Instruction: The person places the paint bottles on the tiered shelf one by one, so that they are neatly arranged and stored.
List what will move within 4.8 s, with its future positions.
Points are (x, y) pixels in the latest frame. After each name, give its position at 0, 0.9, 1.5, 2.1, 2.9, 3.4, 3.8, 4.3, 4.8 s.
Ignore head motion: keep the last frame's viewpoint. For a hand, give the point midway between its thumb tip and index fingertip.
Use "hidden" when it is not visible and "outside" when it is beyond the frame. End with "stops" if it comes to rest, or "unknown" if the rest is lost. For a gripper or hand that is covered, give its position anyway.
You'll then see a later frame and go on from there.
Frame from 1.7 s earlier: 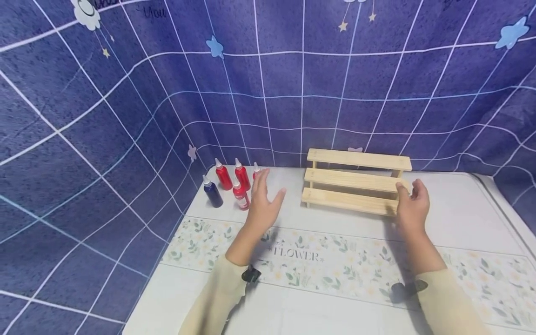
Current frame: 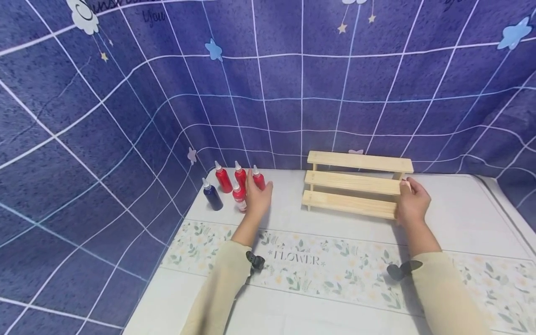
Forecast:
red paint bottle: (259, 181) (260, 181) (265, 184) (276, 176) (290, 178) (298, 175) (305, 172) (308, 170) (312, 168)
left hand: (254, 175) (253, 179) (256, 178) (267, 170) (282, 171) (291, 168) (299, 165) (302, 164) (307, 163)

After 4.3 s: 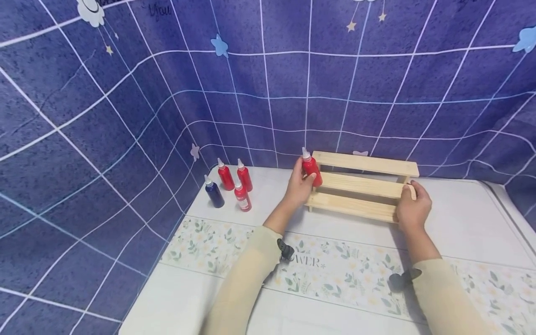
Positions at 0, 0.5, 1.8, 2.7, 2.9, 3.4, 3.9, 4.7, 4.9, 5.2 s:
red paint bottle: (312, 170) (316, 169) (324, 167) stops
left hand: (306, 164) (311, 163) (315, 166) (319, 166) (319, 166) (320, 167) (315, 167) (306, 173) (304, 174) (301, 177)

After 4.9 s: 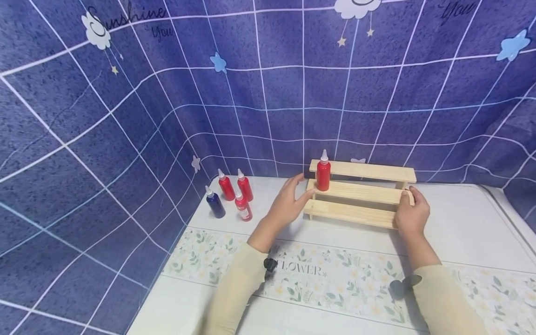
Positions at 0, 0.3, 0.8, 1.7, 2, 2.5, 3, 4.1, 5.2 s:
left hand: (302, 181) (299, 184) (292, 189) (262, 193) (248, 191) (233, 190) (233, 194) (236, 200) (243, 200)

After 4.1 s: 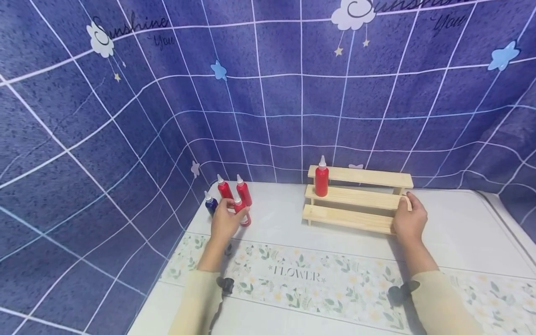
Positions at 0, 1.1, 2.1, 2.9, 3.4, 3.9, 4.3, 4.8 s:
red paint bottle: (242, 211) (246, 210) (253, 208) (266, 205) (278, 204) (290, 205) (299, 208) (307, 206)
left hand: (235, 205) (242, 205) (247, 203) (259, 199) (273, 198) (284, 198) (292, 201) (302, 201)

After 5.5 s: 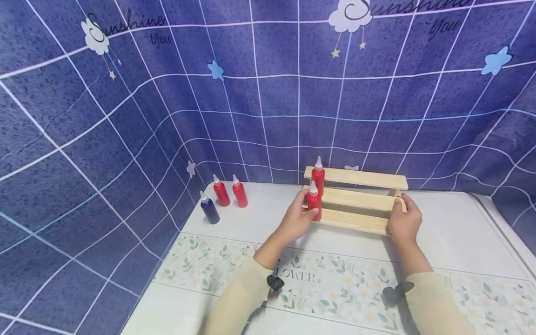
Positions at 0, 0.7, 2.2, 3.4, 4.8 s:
red paint bottle: (314, 204) (322, 203) (335, 196) (339, 188) (341, 185)
left hand: (309, 199) (317, 199) (332, 192) (332, 184) (332, 184)

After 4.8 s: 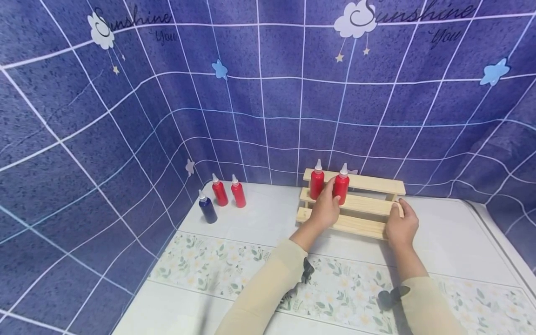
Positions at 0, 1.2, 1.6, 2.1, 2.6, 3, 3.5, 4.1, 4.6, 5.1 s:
left hand: (332, 186) (331, 191) (330, 191) (332, 191) (331, 194) (329, 196) (330, 200) (329, 202) (324, 204) (318, 207)

